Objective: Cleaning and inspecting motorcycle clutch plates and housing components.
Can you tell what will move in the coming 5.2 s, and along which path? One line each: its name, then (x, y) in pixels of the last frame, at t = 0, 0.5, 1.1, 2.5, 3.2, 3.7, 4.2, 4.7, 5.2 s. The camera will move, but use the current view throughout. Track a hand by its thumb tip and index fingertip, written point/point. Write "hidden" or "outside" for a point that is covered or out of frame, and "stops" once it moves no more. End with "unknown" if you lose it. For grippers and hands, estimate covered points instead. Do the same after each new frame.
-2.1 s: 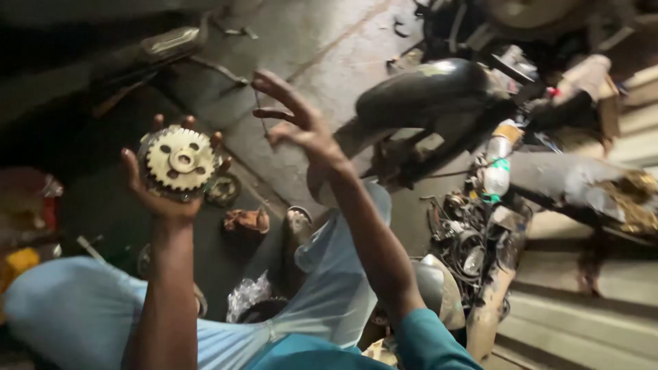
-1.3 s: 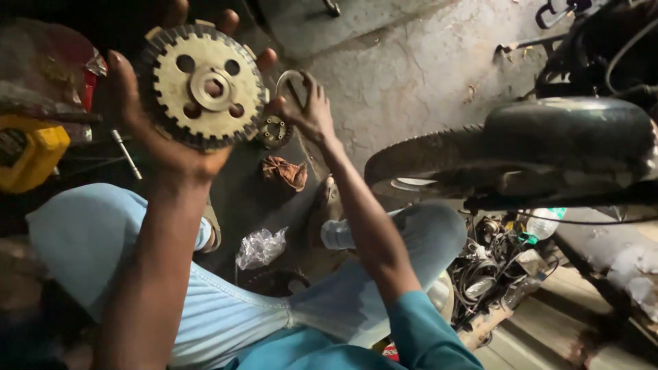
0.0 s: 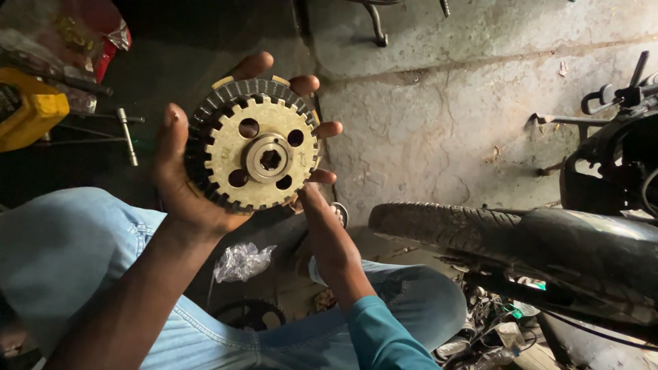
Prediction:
toothed metal clutch hub: (262, 154) (282, 164) (288, 181) (317, 189) (316, 206) (310, 197) (308, 179) (315, 116) hidden
dark clutch friction ring with outer tabs: (252, 144) (274, 154) (277, 177) (324, 192) (420, 202) (447, 178) (458, 170) (428, 175) (402, 193)
left hand: (166, 115)/(270, 60) (191, 112)/(291, 72) (200, 132)/(303, 103) (275, 149)/(330, 142) (269, 164)/(339, 140) (259, 156)/(330, 133) (251, 135)/(323, 112) (264, 87)/(281, 104) (128, 11)/(154, 14)
right hand: (296, 161)/(292, 137) (322, 114)/(310, 97) (348, 185)/(391, 122) (295, 256)/(319, 164) (472, 245)/(431, 127) (527, 192)/(449, 132) (523, 204)/(469, 132) (487, 201)/(441, 137) (461, 213)/(410, 149)

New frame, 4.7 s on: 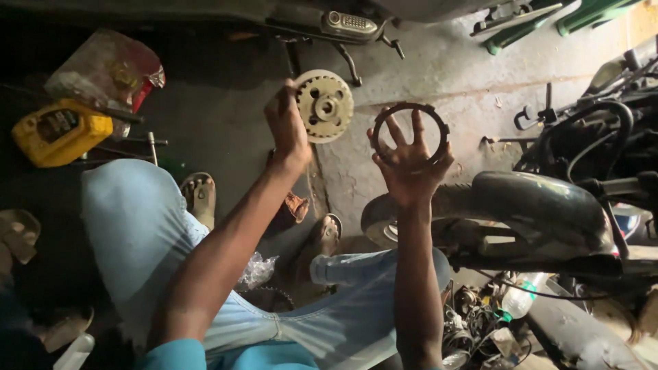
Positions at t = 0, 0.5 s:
dark clutch friction ring with outer tabs: (410, 138) (392, 149)
left hand: (286, 83)/(297, 99) (196, 31)/(211, 35)
right hand: (454, 148)/(417, 110) (435, 155)/(396, 118)

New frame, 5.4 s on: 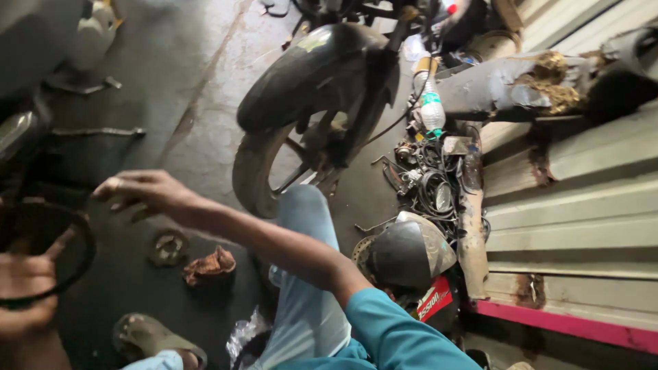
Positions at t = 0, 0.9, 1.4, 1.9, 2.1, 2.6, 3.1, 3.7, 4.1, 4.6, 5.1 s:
dark clutch friction ring with outer tabs: (37, 253) (11, 240) outside (51, 234) (106, 237) (116, 253) (111, 248) (142, 246) (138, 243) (130, 247) (128, 240)
dirty orange rag: (209, 267) (217, 252) (236, 272) (205, 257) (190, 228) (174, 213) (185, 223) (163, 197) (177, 198) (173, 208) (186, 201)
left hand: outside outside outside outside/(10, 189) (54, 227)/(76, 195) (78, 233)/(101, 201) (75, 233)/(93, 202) (112, 220)/(114, 207) (104, 220)/(106, 224) (92, 221)/(95, 217) (75, 220)/(81, 219)
right hand: (114, 181)/(101, 193) (220, 244)/(220, 235) (214, 256)/(205, 254) (197, 220)/(194, 223) (181, 198)/(177, 189) (156, 209)/(148, 202) (165, 210)/(158, 197) (159, 199)/(166, 187) (165, 202)/(168, 190) (157, 211)/(162, 189) (165, 193)/(172, 182)

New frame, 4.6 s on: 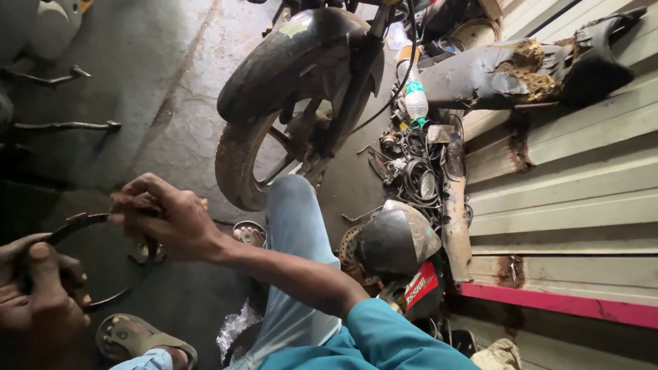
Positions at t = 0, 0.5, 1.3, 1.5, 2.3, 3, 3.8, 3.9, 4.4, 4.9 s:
dark clutch friction ring with outer tabs: (95, 261) (92, 254) (92, 236) (91, 240) (59, 243) (82, 249) (100, 264) (106, 258) (94, 262) (94, 258)
dirty orange rag: (139, 218) (151, 210) (154, 214) (153, 219) (113, 229) (94, 219) (108, 212) (118, 210) (135, 196) (138, 241)
left hand: (49, 240)/(53, 235) (30, 240)/(37, 239) (55, 223)/(40, 204) (70, 220)/(72, 211) (28, 230)/(37, 211) (60, 231)/(60, 215) (95, 247)/(91, 234) (94, 248)/(88, 230) (79, 248)/(79, 226) (72, 243)/(73, 230)
right hand: (121, 223)/(124, 200) (127, 203)/(133, 192) (149, 203)/(143, 196) (143, 208)/(136, 195) (116, 206)/(99, 199) (85, 210)/(61, 201) (81, 224)/(66, 204) (76, 221)/(71, 207) (98, 175)/(97, 173) (112, 196)/(102, 207)

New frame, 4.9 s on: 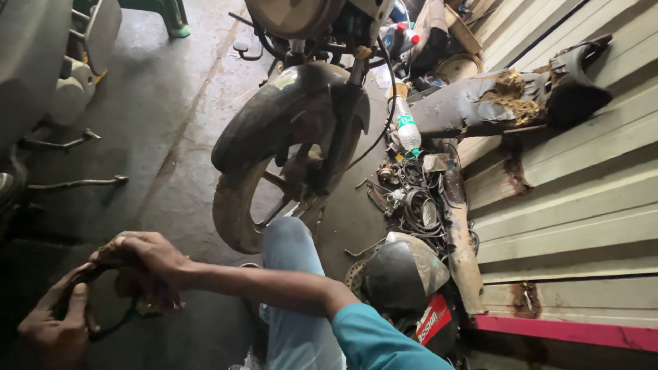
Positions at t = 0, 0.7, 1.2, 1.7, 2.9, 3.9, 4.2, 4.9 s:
dark clutch friction ring with outer tabs: (101, 301) (93, 307) (83, 300) (97, 307) (70, 285) (91, 298) (85, 295) (107, 288)
dirty orange rag: (142, 283) (123, 282) (121, 282) (138, 283) (137, 284) (143, 272) (132, 261) (138, 265)
left hand: (82, 287)/(83, 274) (72, 289)/(73, 274) (57, 295)/(58, 275) (77, 284)/(72, 278) (27, 304)/(21, 295) (73, 279)/(77, 279) (39, 290)/(48, 294) (67, 278)/(71, 276)
right hand: (119, 240)/(110, 252) (114, 268)/(112, 260) (120, 269)/(114, 260) (118, 266)/(115, 262) (117, 265)/(120, 267) (126, 264)/(120, 258) (137, 243)/(130, 249) (133, 257)/(124, 242)

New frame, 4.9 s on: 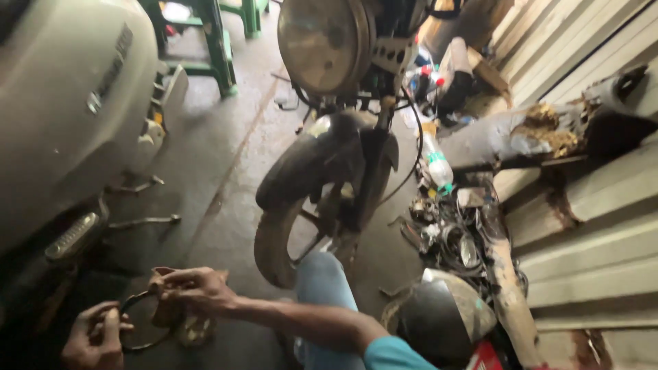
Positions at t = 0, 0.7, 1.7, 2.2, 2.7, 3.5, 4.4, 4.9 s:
dark clutch friction ring with outer tabs: (144, 321) (116, 323) (112, 328) (110, 331) (132, 325) (125, 339) (125, 312) (131, 343)
dirty orange rag: (173, 298) (144, 310) (168, 311) (144, 280) (159, 309) (168, 315) (187, 319) (165, 308)
left hand: (110, 309)/(114, 308) (83, 316)/(90, 323) unknown
right hand: (169, 291)/(161, 276) (159, 299)/(154, 296) (156, 298)/(152, 291) (159, 296)/(143, 289) (158, 296)/(159, 290) (155, 309)/(152, 304) (164, 294)/(162, 299) (163, 305)/(164, 302)

